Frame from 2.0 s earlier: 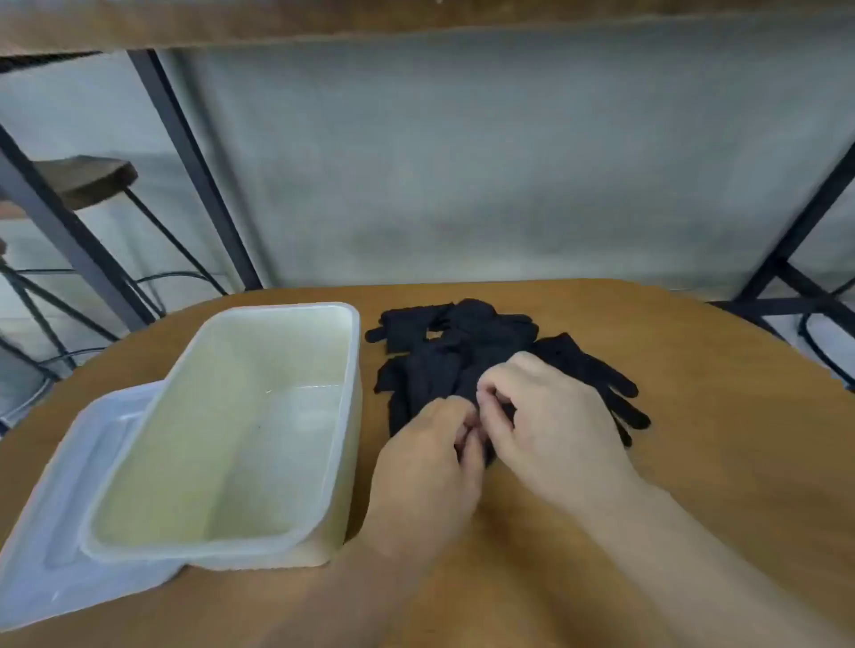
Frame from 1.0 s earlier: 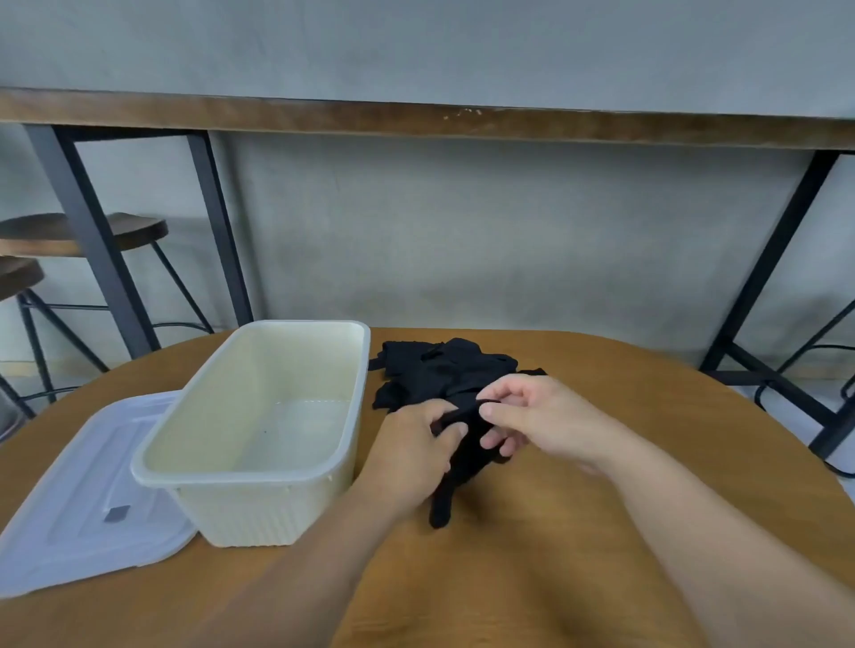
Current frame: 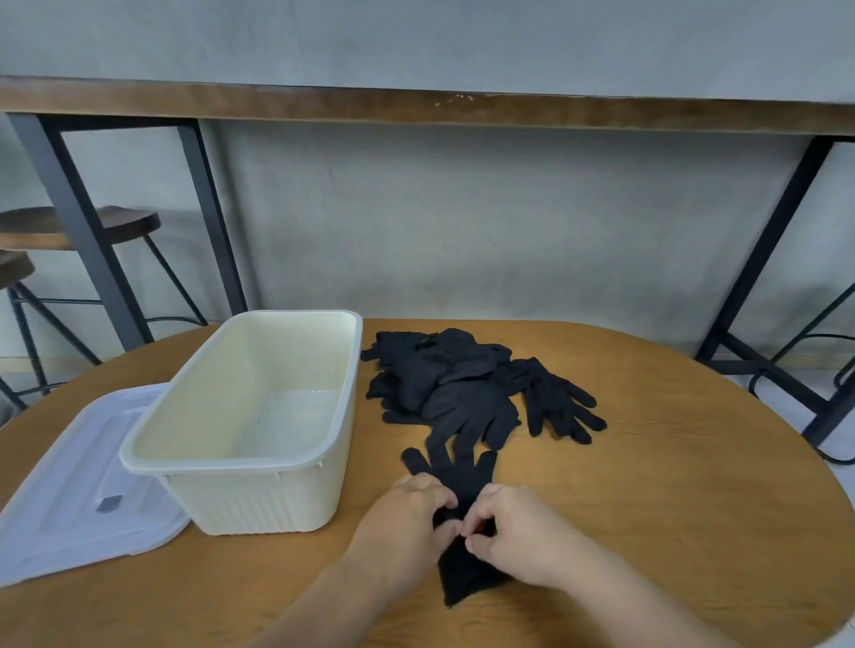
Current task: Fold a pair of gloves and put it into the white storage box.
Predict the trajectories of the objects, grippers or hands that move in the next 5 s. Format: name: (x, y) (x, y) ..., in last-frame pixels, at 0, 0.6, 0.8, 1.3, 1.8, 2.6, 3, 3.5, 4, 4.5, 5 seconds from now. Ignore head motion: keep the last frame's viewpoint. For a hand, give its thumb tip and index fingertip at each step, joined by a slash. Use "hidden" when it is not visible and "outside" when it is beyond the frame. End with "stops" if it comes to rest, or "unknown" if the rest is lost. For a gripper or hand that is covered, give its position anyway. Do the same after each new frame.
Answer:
black knit glove: (554, 398) (554, 398) (554, 379) (554, 376) (588, 321) (493, 422) (495, 445) (478, 458) (465, 414) (450, 520) (442, 524)
left hand: (464, 513)/(467, 489) (524, 391)/(530, 404) (526, 375)/(532, 379) (531, 360)/(519, 344) (559, 288)/(544, 293) (497, 294)/(495, 333) (497, 343)/(505, 355) (484, 373)/(494, 366) (455, 349)/(459, 342) (478, 595)/(467, 545) (467, 593)/(458, 547)
right hand: (459, 536)/(456, 542) (554, 383)/(551, 399) (555, 371)/(550, 376) (548, 357)/(544, 364) (572, 289)/(582, 303) (490, 352)/(482, 345) (481, 368)/(490, 356) (488, 380)/(481, 371) (482, 359)/(480, 355) (474, 557)/(459, 533) (467, 554)/(448, 545)

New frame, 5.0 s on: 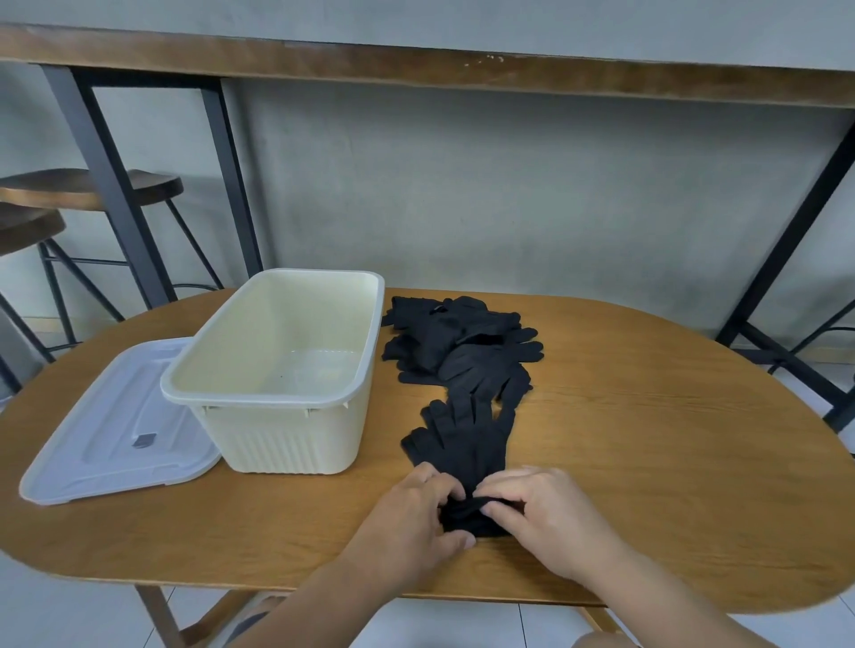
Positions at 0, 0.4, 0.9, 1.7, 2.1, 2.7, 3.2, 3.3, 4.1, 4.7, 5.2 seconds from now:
black knit glove: (465, 457) (460, 462) (462, 464) (457, 470) (462, 472) (456, 490) (458, 492) (460, 494) (466, 477) stops
left hand: (481, 535)/(473, 494) (417, 433)/(403, 426) (406, 426)/(398, 431) (401, 440)/(402, 439) (406, 436)/(412, 421) (435, 458)/(423, 445) (437, 465)/(422, 438) (438, 463)/(423, 436) (480, 518)/(464, 468) (475, 567)/(469, 480) (468, 557)/(464, 502)
right hand: (482, 500)/(464, 492) (468, 510)/(445, 487) (476, 508)/(461, 497) (470, 538)/(459, 517) (476, 496)/(468, 504) (433, 421)/(430, 434) (424, 423)/(419, 414) (425, 423)/(413, 420) (484, 434)/(477, 420) (475, 517)/(474, 502) (466, 539)/(457, 524)

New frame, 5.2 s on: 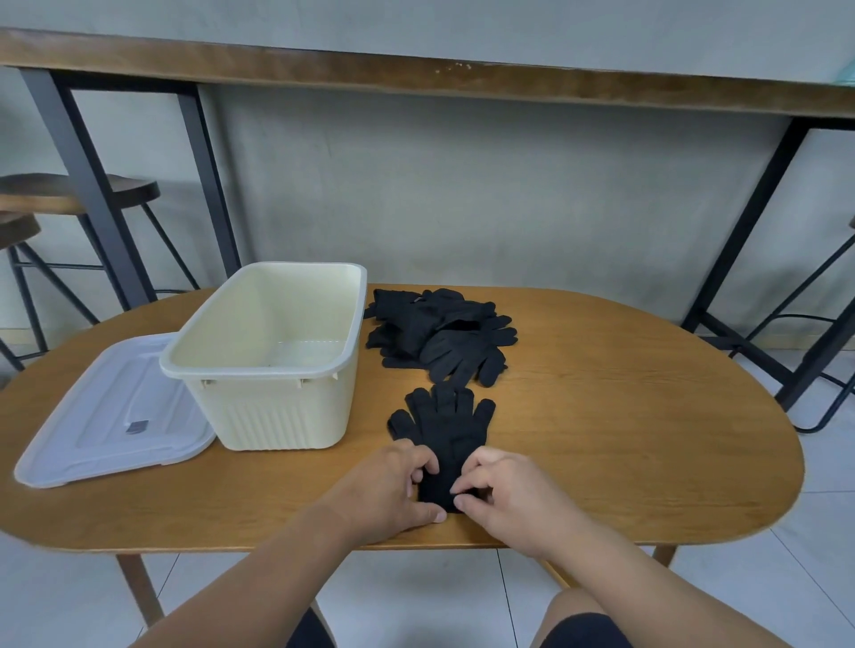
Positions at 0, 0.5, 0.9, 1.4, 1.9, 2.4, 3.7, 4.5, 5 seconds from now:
black knit glove: hidden (446, 457) (452, 460) (454, 459) (451, 459) (452, 447) (457, 436) (465, 350) (314, 304)
black knit glove: (448, 445) (446, 440) (452, 439) (454, 433) (451, 433) (450, 427) (456, 432) (464, 350) (320, 307)
left hand: (452, 509)/(447, 463) (460, 492)/(452, 474) (442, 458)/(441, 466) (444, 436)/(439, 438) (457, 457)/(447, 446) (442, 429)/(441, 426) (453, 415)/(453, 420) (438, 344)/(434, 337) (281, 291)/(284, 298)
right hand: (449, 493)/(441, 484) (460, 483)/(444, 468) (461, 463)/(456, 469) (460, 442)/(462, 451) (454, 462)/(445, 448) (462, 433)/(461, 434) (459, 413)/(462, 417) (459, 354)/(444, 356) (315, 287)/(314, 306)

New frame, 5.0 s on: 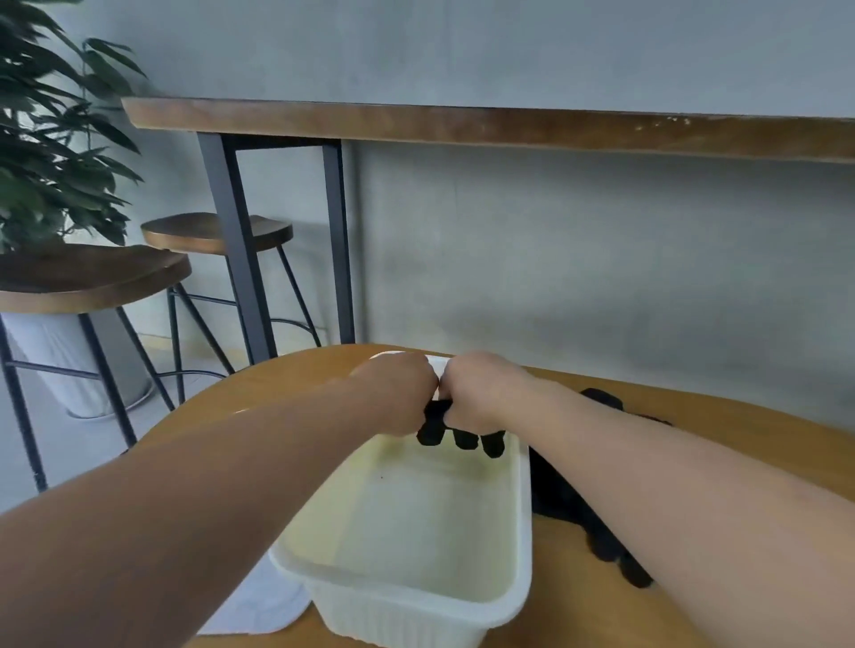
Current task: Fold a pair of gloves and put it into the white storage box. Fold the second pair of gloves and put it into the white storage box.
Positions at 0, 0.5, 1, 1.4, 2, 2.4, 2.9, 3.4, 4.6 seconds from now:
black knit glove: (452, 425) (447, 474) (437, 465) (422, 454) stops
black knit glove: (460, 432) (452, 480) (447, 472) (427, 456) stops
black knit glove: (594, 521) (594, 521) (594, 521) (594, 521) (594, 521) (660, 520) (716, 483) (790, 570) outside
left hand: (414, 403)/(414, 408) (419, 446)/(420, 442) (404, 458)/(406, 462) (452, 335)/(422, 361) (642, 499)/(629, 503) (697, 557)/(655, 493) (714, 454)/(726, 464) (823, 588)/(792, 498) outside
right hand: (458, 406)/(453, 429) (447, 461)/(447, 461) (461, 474)/(458, 478) (483, 346)/(488, 366) (714, 508)/(672, 492) (697, 522)/(672, 513) (766, 497)/(748, 465) (809, 510)/(798, 544) outside

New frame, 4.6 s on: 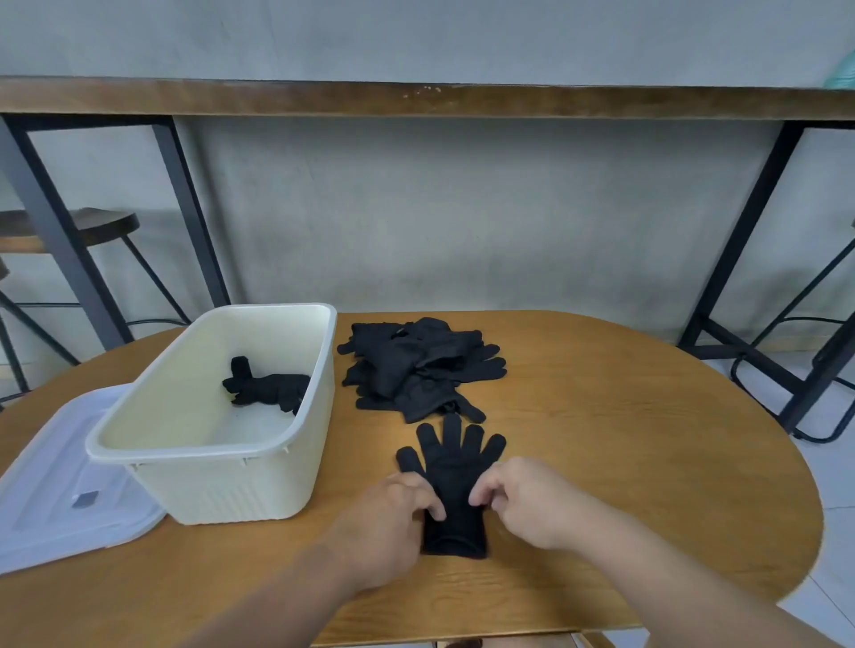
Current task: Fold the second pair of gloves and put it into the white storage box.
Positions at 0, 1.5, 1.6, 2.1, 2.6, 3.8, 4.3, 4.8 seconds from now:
black knit glove: (454, 484) (450, 504) stops
black knit glove: (407, 354) (481, 345) (493, 344) (467, 356) (448, 358) (465, 391) (454, 447) (444, 481)
left hand: (421, 507)/(454, 505) (454, 317)/(450, 334) (466, 304)/(472, 326) (471, 305)/(481, 325) (415, 293)/(424, 313) (441, 329)/(435, 341) (433, 449)/(444, 451) (446, 545)/(446, 500)
right hand: (501, 495)/(465, 502) (495, 308)/(491, 320) (506, 308)/(501, 319) (476, 334)/(476, 322) (484, 380)/(483, 386) (476, 336)/(472, 342) (471, 459)/(459, 460) (442, 530)/(429, 513)

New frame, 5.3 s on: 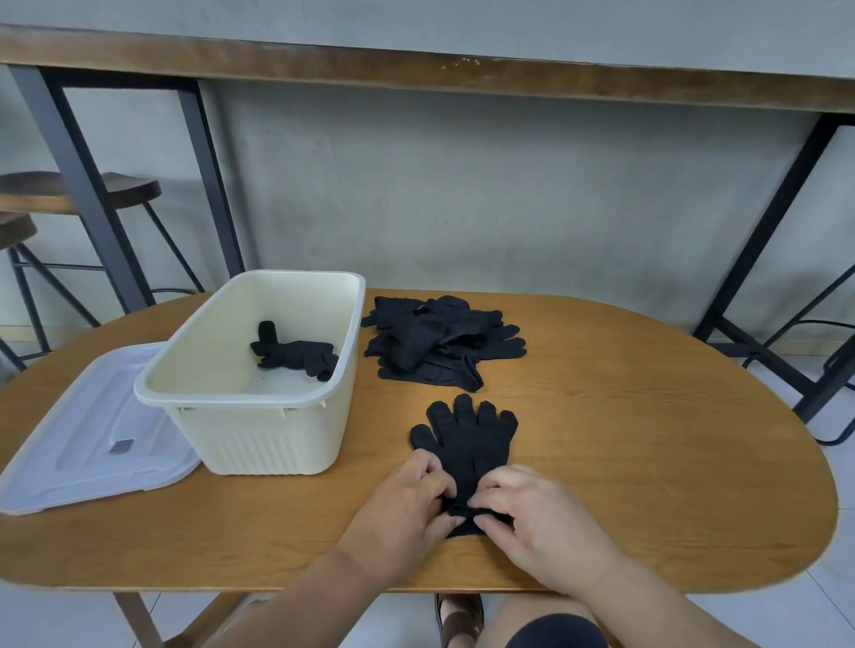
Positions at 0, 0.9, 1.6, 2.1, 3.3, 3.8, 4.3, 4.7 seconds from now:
black knit glove: (465, 526) (476, 511) (473, 507) (467, 473) (463, 471) (461, 469) (461, 463) (467, 451)
left hand: (470, 509)/(464, 487) (482, 511)/(479, 494) (471, 504)/(475, 500) (456, 453)/(456, 456) (451, 457)/(457, 456) (449, 443)/(453, 440) (452, 454)/(458, 445) (454, 430)/(457, 422)
right hand: (472, 510)/(456, 498) (480, 519)/(466, 493) (481, 528)/(467, 491) (477, 448)/(474, 457) (477, 461)/(471, 469) (472, 445)/(466, 448) (470, 468)/(460, 461) (469, 431)/(476, 424)

